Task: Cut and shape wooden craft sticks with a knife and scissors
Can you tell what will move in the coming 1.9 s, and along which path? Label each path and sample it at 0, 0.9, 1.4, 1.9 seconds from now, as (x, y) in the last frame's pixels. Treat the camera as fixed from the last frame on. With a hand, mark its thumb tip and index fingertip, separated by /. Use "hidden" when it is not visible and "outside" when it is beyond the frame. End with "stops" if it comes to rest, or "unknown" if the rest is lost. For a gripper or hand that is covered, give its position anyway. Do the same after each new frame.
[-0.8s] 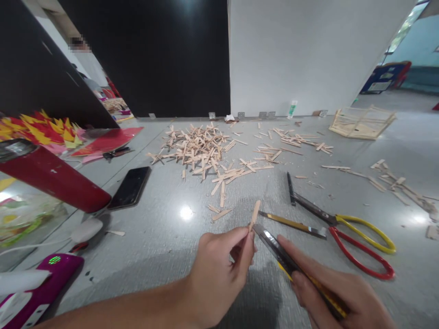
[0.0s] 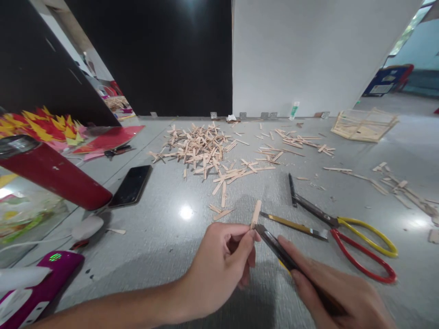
wooden craft stick: (256, 215) (250, 211) (248, 207) (244, 196)
large yellow utility knife: (294, 266) (299, 254) (306, 239) (306, 239)
slim dark yellow craft knife: (294, 226) (294, 226) (294, 226) (331, 221)
left hand: (263, 230)/(250, 268) (254, 223)/(250, 252) (252, 221)/(246, 247) (247, 215)/(241, 214)
right hand: (301, 276)/(278, 241) (297, 257)/(279, 228) (318, 225)/(308, 228) (352, 223)/(345, 231)

